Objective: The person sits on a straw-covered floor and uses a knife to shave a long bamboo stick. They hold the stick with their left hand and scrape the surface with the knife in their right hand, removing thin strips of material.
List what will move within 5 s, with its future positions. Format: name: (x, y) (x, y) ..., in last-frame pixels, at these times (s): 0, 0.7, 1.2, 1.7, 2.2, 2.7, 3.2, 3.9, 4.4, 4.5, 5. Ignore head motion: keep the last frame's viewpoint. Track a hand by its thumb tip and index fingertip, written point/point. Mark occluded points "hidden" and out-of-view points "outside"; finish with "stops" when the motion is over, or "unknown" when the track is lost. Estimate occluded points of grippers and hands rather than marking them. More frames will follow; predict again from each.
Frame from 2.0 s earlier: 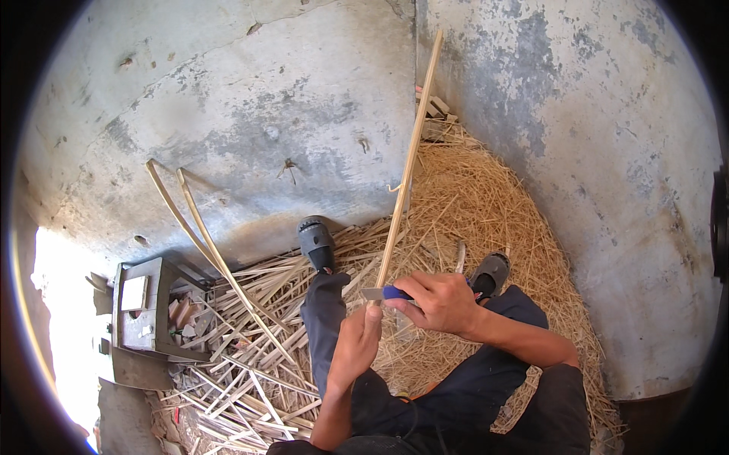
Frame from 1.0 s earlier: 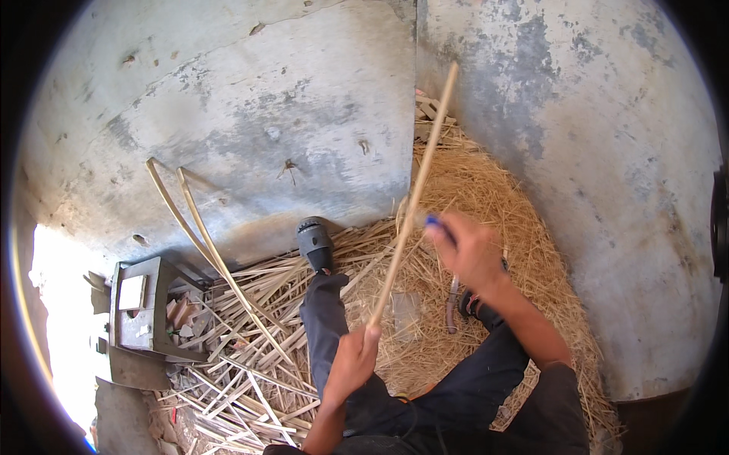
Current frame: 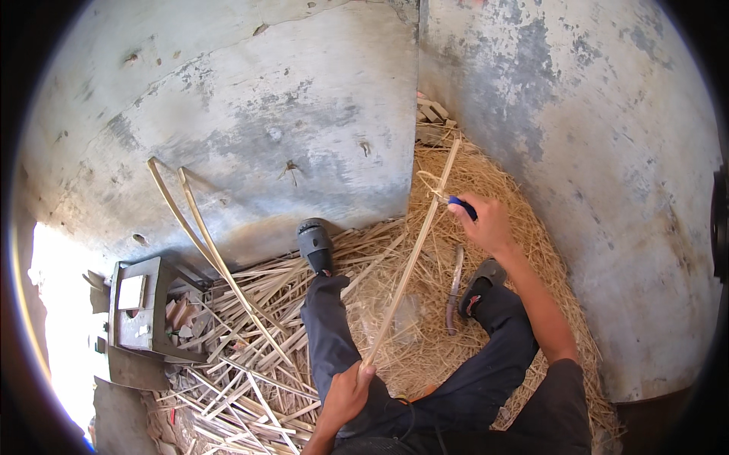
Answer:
long bamboo strip: (409, 271) (373, 274) (398, 243) (412, 236) (412, 237) (422, 262) (435, 261) (428, 245) (424, 235) (423, 236) (428, 238)
blue utility knife: (459, 205) (478, 210) (414, 307) (399, 318) (401, 315) (460, 249) (458, 258) (411, 320) (399, 332) stops
left hand: (371, 364)/(366, 375) (339, 362)/(349, 385) (369, 324)/(390, 339) (388, 319)/(392, 344) (385, 317)/(389, 345) (384, 346)/(385, 372) (380, 349)/(388, 379) (393, 337)/(390, 361) (394, 331)/(390, 349) stops
right hand: (450, 205)/(456, 201) (470, 215)/(477, 215) (412, 318)/(416, 302) (399, 328)/(405, 313) (399, 326)/(407, 310) (450, 254)/(459, 245) (459, 264)/(453, 267) (409, 332)/(416, 313) (397, 343)/(404, 330) (397, 342)/(404, 329) (400, 339)/(409, 323)

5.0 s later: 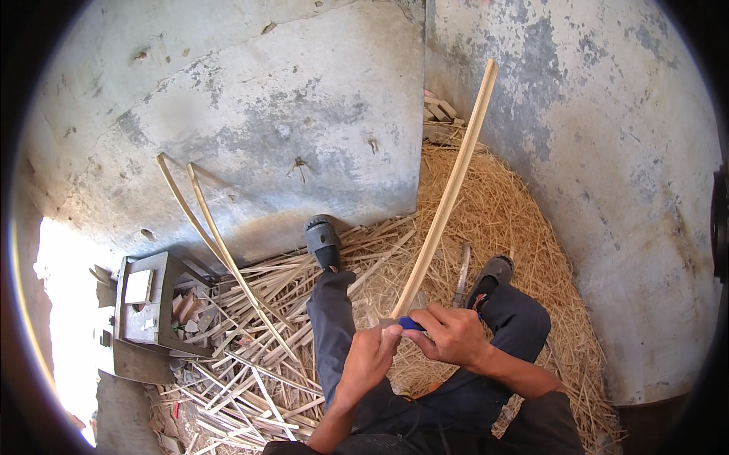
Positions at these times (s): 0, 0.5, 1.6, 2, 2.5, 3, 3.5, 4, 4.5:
long bamboo strip: (435, 233) (448, 257) (408, 277) (399, 289) (384, 298) (416, 253) (427, 256) (432, 247) (444, 242)
blue utility knife: (408, 324) (459, 271) (458, 194) (458, 181) (503, 183) (483, 212) (478, 220) (475, 218) (483, 216)
left hand: (397, 323)/(393, 343) (395, 347)/(391, 368) (362, 368)/(364, 389) (356, 375)/(356, 397) (343, 377)/(350, 399) (380, 331)/(394, 347) (404, 328)/(404, 332) (406, 324)/(398, 328) (412, 334)/(397, 328)
right hand: (405, 333)/(414, 318) (449, 278)/(460, 266) (451, 198)/(456, 191) (448, 184)/(456, 181) (493, 180)/(503, 184) (460, 208)/(452, 208) (449, 226)/(446, 218) (449, 224)/(444, 213) (455, 219)/(451, 203)

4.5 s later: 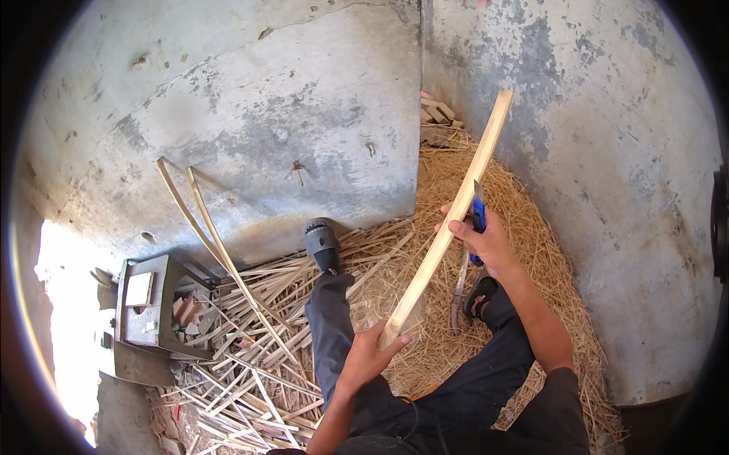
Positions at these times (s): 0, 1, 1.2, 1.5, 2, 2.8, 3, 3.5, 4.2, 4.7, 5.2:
long bamboo strip: (440, 245) (409, 195) (409, 195) (411, 202) (409, 208) (407, 230) (404, 241) (399, 288) (150, 335) (390, 198) (426, 263)
blue utility knife: (478, 218) (399, 299) (400, 297) (413, 272) (413, 271) (429, 247) (435, 235) (531, 157) (494, 220) (481, 226) (488, 251)
left hand: (409, 336)/(394, 330) (388, 306)/(375, 313) (386, 304)/(376, 315) (385, 306)/(374, 320) (383, 312)/(375, 323) (374, 335)/(365, 346) (372, 344)/(362, 354) (346, 387)/(336, 389) (110, 374)/(117, 345) (251, 302)/(276, 273) (343, 301)/(370, 279)
right hand: (451, 221)/(447, 206) (397, 309)/(402, 291) (397, 307)/(403, 290) (406, 285)/(414, 266) (408, 284)/(417, 265) (419, 256)/(431, 242) (428, 238)/(435, 226) (514, 153)/(522, 157) (483, 229)/(488, 224) (477, 226)/(447, 200) (507, 203)/(489, 216)

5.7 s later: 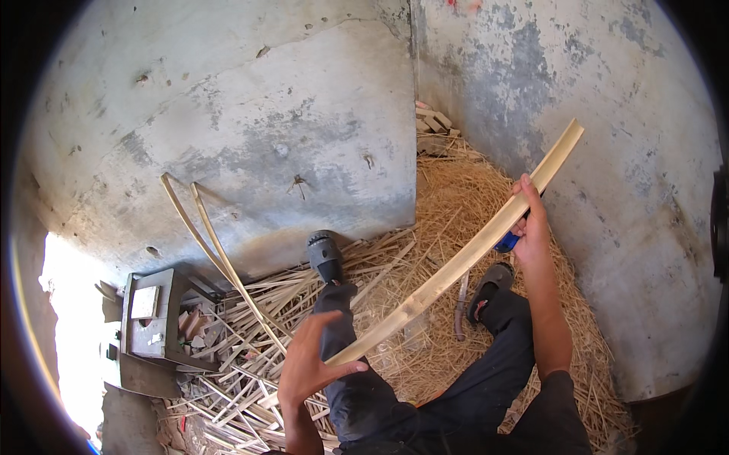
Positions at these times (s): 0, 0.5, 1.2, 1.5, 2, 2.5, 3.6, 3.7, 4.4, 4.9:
long bamboo strip: (444, 278) (436, 229) (424, 207) (445, 224) (460, 228) (437, 209) (439, 201) (439, 202) (428, 209) (418, 215)
blue utility knife: (511, 235) (520, 211) (447, 284) (484, 253) (468, 266) (454, 270) (423, 299) (423, 296) (416, 292) (407, 299)
left hand: (364, 359)/(339, 319) (380, 351)/(381, 363) (397, 349)/(393, 355) (403, 356)/(397, 353) (390, 345)/(413, 326) (389, 315)/(404, 331) (400, 319)/(389, 319) (400, 320)/(388, 321) (391, 324)/(380, 327) (383, 332)/(373, 335)
right hand: (526, 176)/(515, 191) (539, 180)/(505, 185) (432, 296)/(438, 276) (453, 261)/(445, 251) (434, 275)/(430, 269) (447, 282)/(446, 264) (415, 309)/(427, 289) (416, 308)/(428, 287) (408, 305)/(421, 286) (398, 308)/(414, 290)

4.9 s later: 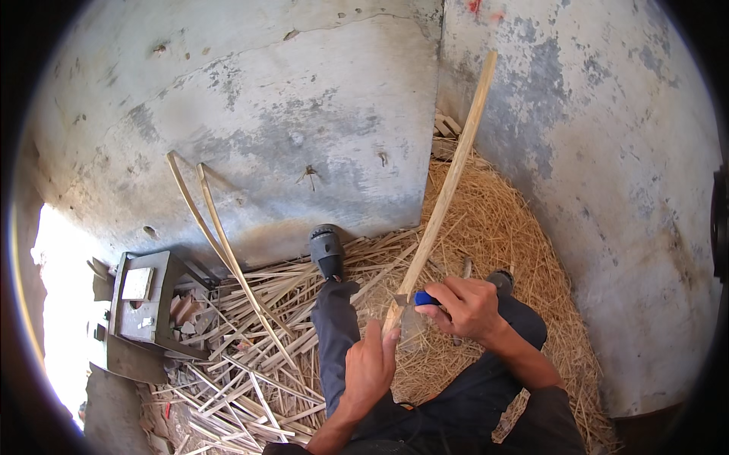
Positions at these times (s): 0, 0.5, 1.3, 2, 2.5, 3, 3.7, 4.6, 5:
long bamboo strip: (439, 216) (446, 229) (442, 258) (387, 279) (424, 234) (437, 216) (437, 214) (440, 212) (439, 228)
blue utility knife: (424, 299) (456, 262) (501, 185) (513, 169) (432, 285) (421, 303) (422, 300) (422, 301) (460, 253)
left hand: (395, 331)/(384, 334) (395, 346)/(384, 347) (388, 363)/(378, 367) (353, 357)/(362, 377) (381, 320)/(399, 347) (395, 322)/(402, 337) (400, 320)/(391, 323) (401, 322)/(388, 326) (399, 335)/(387, 339)
right hand: (415, 308)/(431, 291) (442, 274)/(456, 258) (493, 185)/(498, 178) (501, 163)/(504, 166) (426, 295)/(433, 278) (415, 316)/(426, 298) (417, 311)/(428, 294) (415, 311)/(428, 295) (442, 270)/(453, 255)

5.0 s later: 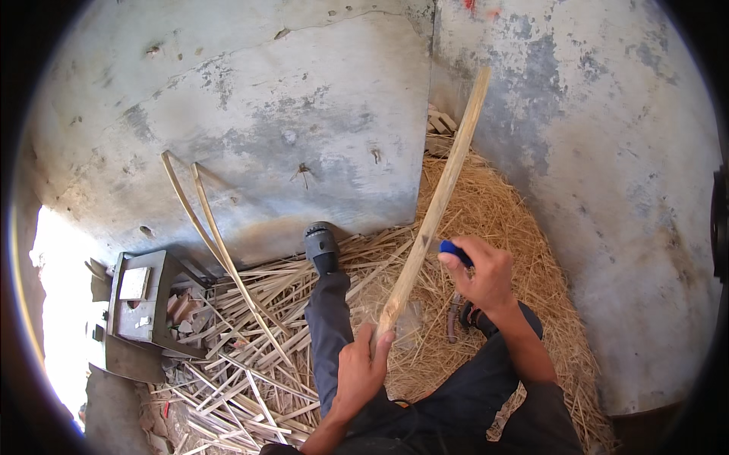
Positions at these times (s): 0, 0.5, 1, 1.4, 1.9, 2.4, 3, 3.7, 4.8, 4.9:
long bamboo strip: (432, 225) (428, 232) (431, 268) (416, 297) (396, 238) (429, 213) (429, 213) (430, 217) (413, 280) (409, 278)
blue utility knife: (452, 250) (448, 256) (501, 183) (527, 152) (477, 202) (412, 315) (411, 314) (421, 301) (485, 169) (477, 169)
left hand: (391, 333)/(379, 337) (382, 344)/(369, 346) (373, 370)/(365, 372) (363, 386)/(355, 394) (356, 337)/(364, 360) (383, 332)/(380, 339) (389, 331)/(380, 332) (386, 334)/(378, 337) (363, 379)/(355, 384) (359, 380)/(352, 384)
right hand: (433, 267)/(446, 253) (439, 261)/(452, 248) (487, 184)/(493, 181) (516, 145)/(521, 149) (468, 208)/(474, 206) (407, 326)/(417, 308) (403, 326)/(416, 307) (412, 310)/(426, 293) (474, 165)/(480, 165) (467, 166)/(473, 164)

